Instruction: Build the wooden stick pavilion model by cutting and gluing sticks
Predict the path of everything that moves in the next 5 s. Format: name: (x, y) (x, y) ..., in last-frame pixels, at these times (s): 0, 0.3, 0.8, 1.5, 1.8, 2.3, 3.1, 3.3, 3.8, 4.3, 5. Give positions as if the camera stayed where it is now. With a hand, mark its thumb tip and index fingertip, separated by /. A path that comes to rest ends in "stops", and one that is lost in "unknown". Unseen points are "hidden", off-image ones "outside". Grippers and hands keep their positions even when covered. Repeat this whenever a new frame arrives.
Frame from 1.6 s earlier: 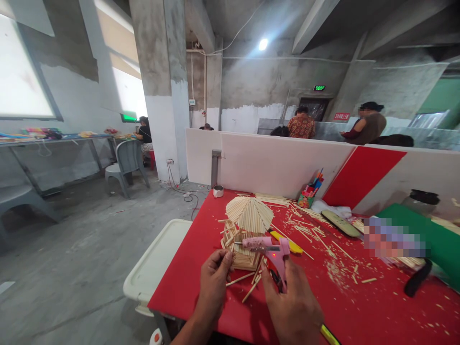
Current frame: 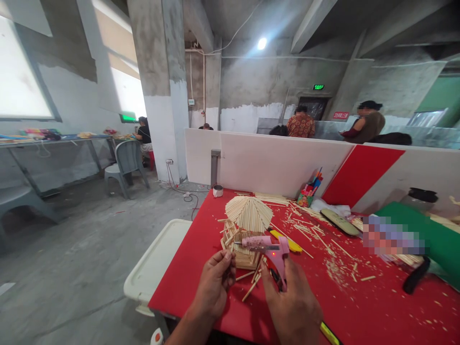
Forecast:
left hand: (236, 255)/(233, 256) (236, 255)/(233, 257) (235, 254)/(234, 258) (235, 254)/(234, 259) (236, 254)/(234, 260) (236, 255)/(234, 260) (235, 254)/(234, 259) (235, 252)/(234, 258) (232, 249)/(233, 257) (234, 245)/(235, 252) (235, 244)/(235, 252)

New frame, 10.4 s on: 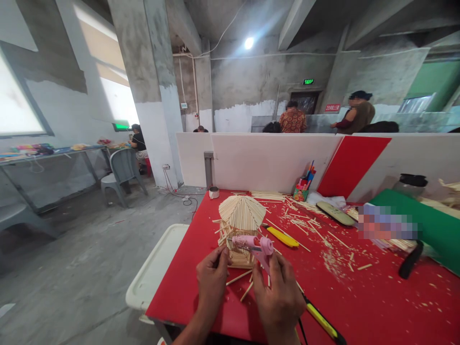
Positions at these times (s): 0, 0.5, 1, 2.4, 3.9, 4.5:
left hand: (227, 249)/(231, 250) (228, 247)/(231, 252) (228, 248)/(231, 252) (229, 247)/(233, 254) (229, 249)/(233, 259) (229, 250)/(231, 251)

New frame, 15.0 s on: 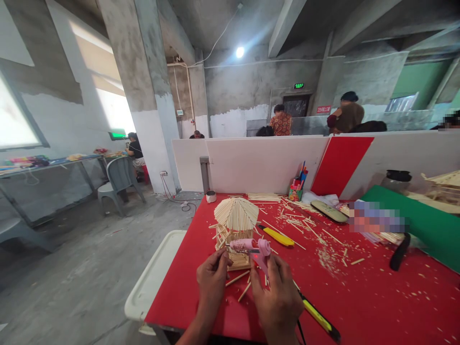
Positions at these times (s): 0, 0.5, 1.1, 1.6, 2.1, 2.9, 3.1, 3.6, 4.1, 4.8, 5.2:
pink hot glue gun: (256, 249) (256, 249) (257, 249) (275, 249) (331, 269) (336, 275) stops
short wooden stick: (224, 246) (224, 246) (223, 249) (224, 263) (244, 269) (243, 269) (243, 268) hidden hidden hidden (247, 275)
yellow and black cutting pliers: (313, 310) (313, 310) (313, 310) (313, 310) (313, 310) (275, 264) (277, 265) (282, 298) stops
short wooden stick: hidden hidden hidden hidden hidden hidden hidden hidden hidden (263, 261) (252, 269)
left hand: (228, 251)/(229, 251) (227, 252)/(230, 252) (227, 253)/(230, 256) (229, 262)/(227, 272) (248, 270)/(246, 289) (245, 267)/(250, 264) (246, 268)/(251, 266) (245, 269)/(251, 271) (243, 269)/(249, 272) (242, 267)/(247, 269) (254, 273)/(254, 278)
right hand: (256, 264)/(266, 254) (257, 263)/(266, 254) (258, 263)/(268, 254) (273, 262)/(286, 254) (329, 278)/(343, 280) (277, 274)/(280, 264) (284, 275)/(286, 266) (274, 259)/(271, 254) (267, 248)/(268, 249) (267, 259)/(264, 265) (258, 275)/(251, 274)

